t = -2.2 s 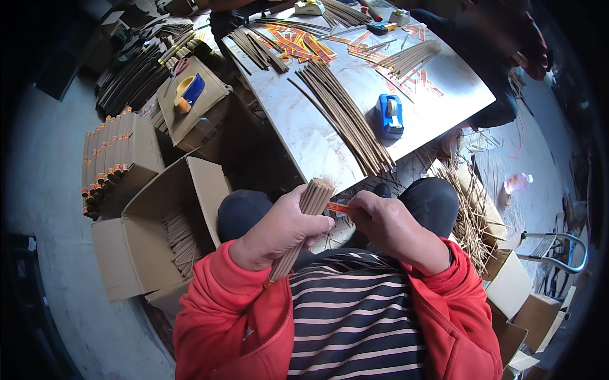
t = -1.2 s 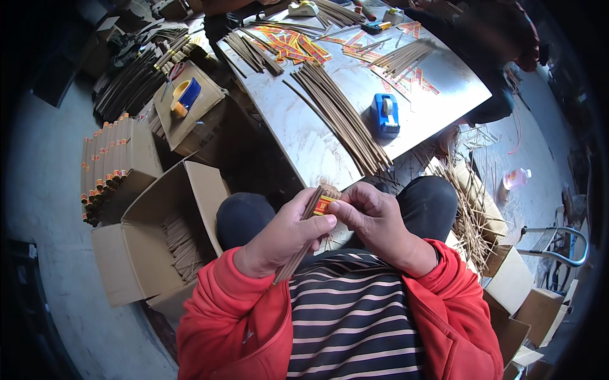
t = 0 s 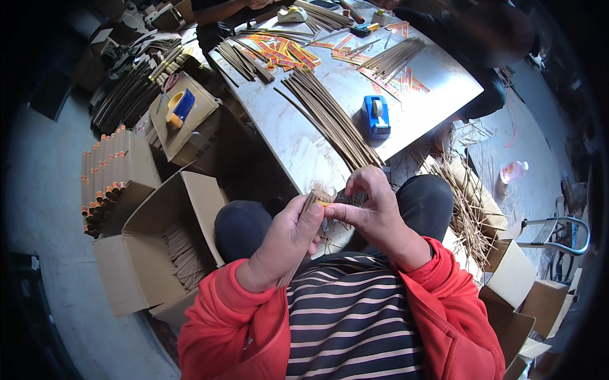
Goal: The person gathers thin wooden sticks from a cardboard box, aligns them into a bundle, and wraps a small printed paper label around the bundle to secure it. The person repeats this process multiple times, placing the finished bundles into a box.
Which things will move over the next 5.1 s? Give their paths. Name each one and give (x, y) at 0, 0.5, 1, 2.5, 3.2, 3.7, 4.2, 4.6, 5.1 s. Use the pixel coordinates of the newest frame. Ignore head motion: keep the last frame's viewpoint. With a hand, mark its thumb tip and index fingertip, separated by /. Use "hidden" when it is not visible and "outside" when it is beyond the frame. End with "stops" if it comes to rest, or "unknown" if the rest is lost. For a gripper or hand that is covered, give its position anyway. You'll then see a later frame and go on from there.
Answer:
banded bundle of wooden sticks: (303, 237) (320, 230) (341, 232) (342, 238) (327, 251) (313, 252) (306, 242) (304, 243) (309, 244)
red and yellow paper label: (323, 204) (323, 198) (343, 213) (358, 240) (351, 237) (337, 227) (321, 219) (318, 217) (326, 216)
left hand: (318, 202)/(328, 204) (336, 215)/(327, 183) (353, 229)/(343, 191) (360, 234)/(347, 201) (334, 218)/(361, 217) (326, 222)/(348, 220) (319, 217)/(329, 218) (313, 213)/(325, 210) (323, 217)/(336, 209)
right hand: (327, 211)/(352, 194) (342, 219)/(341, 219) (355, 237)/(350, 225) (364, 241)/(349, 228) (358, 240)/(341, 238) (343, 243)/(324, 247) (324, 231)/(334, 216) (328, 229)/(332, 222) (330, 228)/(324, 196)

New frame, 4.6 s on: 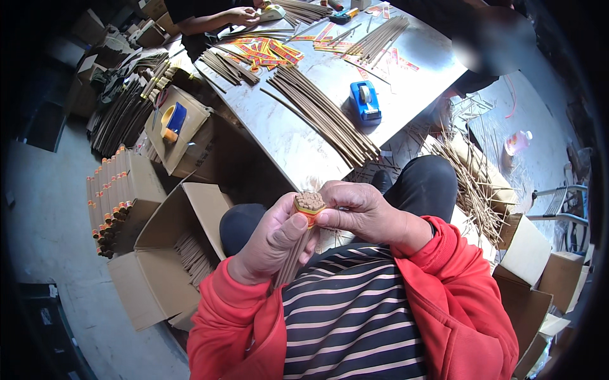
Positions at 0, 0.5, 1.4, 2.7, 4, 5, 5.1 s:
banded bundle of wooden sticks: (296, 242) (301, 243) (305, 215) (287, 223) (299, 212) (298, 235) (300, 240)
red and yellow paper label: (308, 215) (316, 214) (313, 192) (296, 191) (306, 190) (311, 210) (313, 214)
left hand: (298, 212)/(317, 207) (309, 215)/(327, 205) (322, 192)/(326, 192) (302, 189)/(310, 191) (317, 201)/(316, 183) (284, 191)/(325, 216) (284, 192)/(328, 218)
right hand: (319, 226)/(324, 218) (321, 224)/(312, 193) (370, 107)/(375, 110) (373, 113)/(373, 114) (317, 192)/(333, 179) (327, 217)/(318, 185) (331, 220)/(319, 188)

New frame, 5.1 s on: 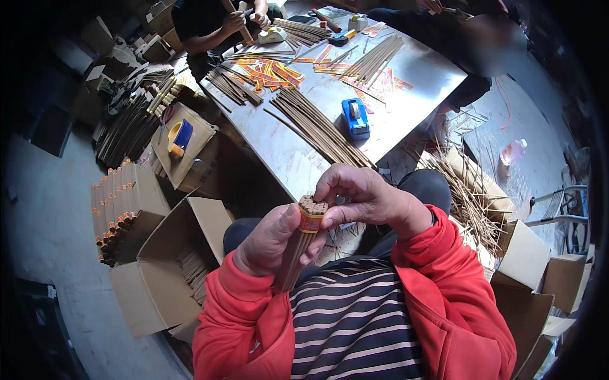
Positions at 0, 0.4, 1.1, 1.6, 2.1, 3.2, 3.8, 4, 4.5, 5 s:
banded bundle of wooden sticks: (300, 244) (226, 208) (450, 171) (487, 310) (450, 301) hidden hidden hidden hidden hidden
red and yellow paper label: (311, 220) (180, 142) (427, 52) (501, 290) hidden hidden hidden hidden hidden hidden
left hand: (285, 200)/(325, 225) (125, 161)/(225, 109) (397, 46)/(410, 28) (343, 96)/(346, 91) (236, 133)/(231, 128) (220, 245)/(223, 247) (220, 255)/(228, 256) (213, 262)/(221, 263) (212, 260)/(218, 260) (217, 252)/(229, 253)
right hand: (327, 225)/(317, 198) (319, 229)/(291, 158) (463, 254)/(481, 232) (469, 325)/(477, 326) (442, 320)/(446, 319) (173, 236)/(175, 235) (198, 241)/(203, 238) (211, 240)/(210, 228) (218, 246)/(215, 228) (215, 248)/(217, 229)

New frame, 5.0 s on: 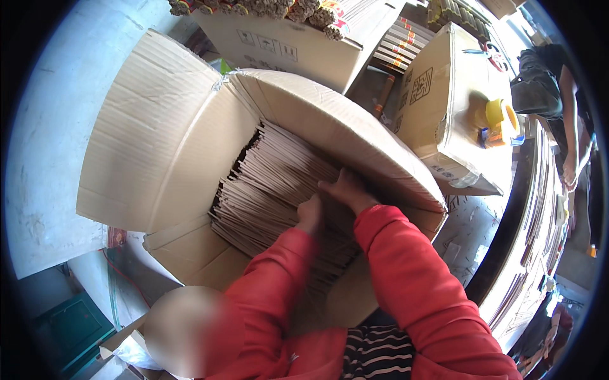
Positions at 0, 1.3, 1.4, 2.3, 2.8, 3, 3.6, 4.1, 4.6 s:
large bunch of wooden sticks: (295, 176) (301, 188) (302, 189) (318, 241) (317, 306) (313, 319) hidden hidden (530, 334)
left hand: (315, 189)/(319, 202) (297, 190)/(318, 184) (294, 187)/(319, 181) (294, 225)/(331, 220) (310, 331)/(344, 294) (305, 352)/(340, 306) outside unknown
right hand: (321, 184)/(346, 167) (321, 178)/(325, 199) (319, 179)/(324, 200) (307, 274)/(324, 251) (326, 363)/(372, 300) (329, 379)/(375, 321) outside unknown

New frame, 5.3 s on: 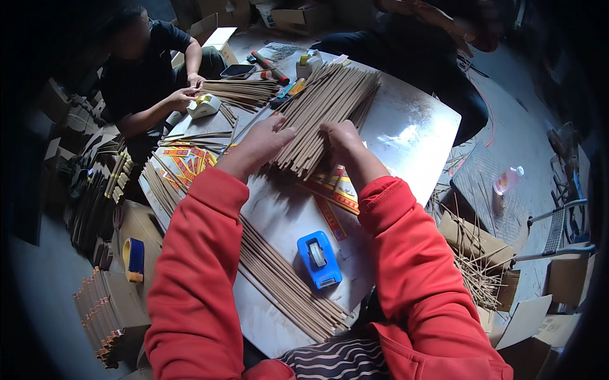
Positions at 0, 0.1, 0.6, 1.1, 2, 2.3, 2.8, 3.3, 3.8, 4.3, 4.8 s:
smaller bunch of wooden sticks: hidden hidden hidden hidden (228, 366) (233, 373) (201, 366) outside outside outside (206, 371)
flat pile of wooden sticks: (288, 283) (288, 283) (288, 283) (288, 283) (288, 283) (288, 283) (288, 283) (277, 242) (265, 244) (288, 250) (288, 250)
left hand: (295, 130)/(284, 120) (265, 141)/(260, 133) (140, 350)/(143, 346) (191, 359)/(189, 352) (238, 364)/(230, 351) (236, 368)/(235, 364) (206, 373)/(198, 367) outside outside outside (155, 335)/(153, 329)
right hand: (320, 123)/(321, 128) (322, 127)/(326, 134) (351, 123)/(352, 128) (437, 102)/(434, 100) (429, 204)/(420, 185) (434, 242)/(429, 223) (293, 325)/(281, 310) (312, 271)/(297, 255) (303, 284)/(289, 274) (213, 351)/(215, 338) outside

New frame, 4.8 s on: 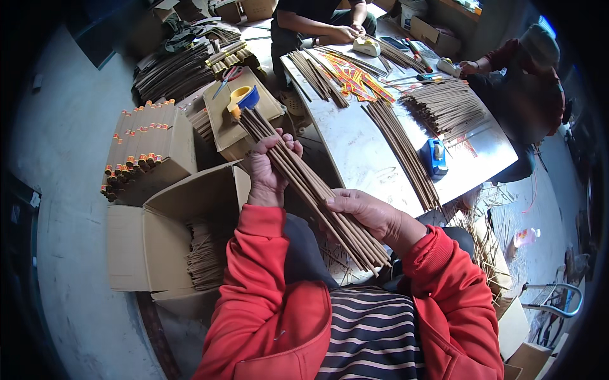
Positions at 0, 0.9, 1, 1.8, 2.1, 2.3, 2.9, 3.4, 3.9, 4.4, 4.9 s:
smaller bunch of wooden sticks: (312, 190) (344, 203) (344, 199) (394, 213) (391, 212) (383, 210) (370, 202) (371, 161) (372, 110) (383, 104) (387, 109)
single wooden stick: hidden hidden hidden hidden hidden (407, 218) (460, 179) hidden hidden hidden hidden
left hand: (274, 138)/(277, 132) (339, 151)/(348, 144) (346, 148)/(355, 144) (399, 161)/(409, 154) (389, 164)/(399, 159) (378, 164)/(390, 159) (358, 154)/(363, 149) (364, 127)/(363, 128) (392, 107)/(384, 85) (406, 121)/(407, 106) (412, 136)/(407, 101)
right hand: (327, 198)/(316, 208) (377, 206)/(378, 213) (383, 206)/(384, 213) (422, 220)/(416, 226) (413, 215)/(408, 216) (406, 214)/(406, 215) (456, 205)/(455, 204) (374, 196)/(385, 165) (368, 176)/(367, 150) (370, 151)/(365, 133) (374, 154)/(370, 146)

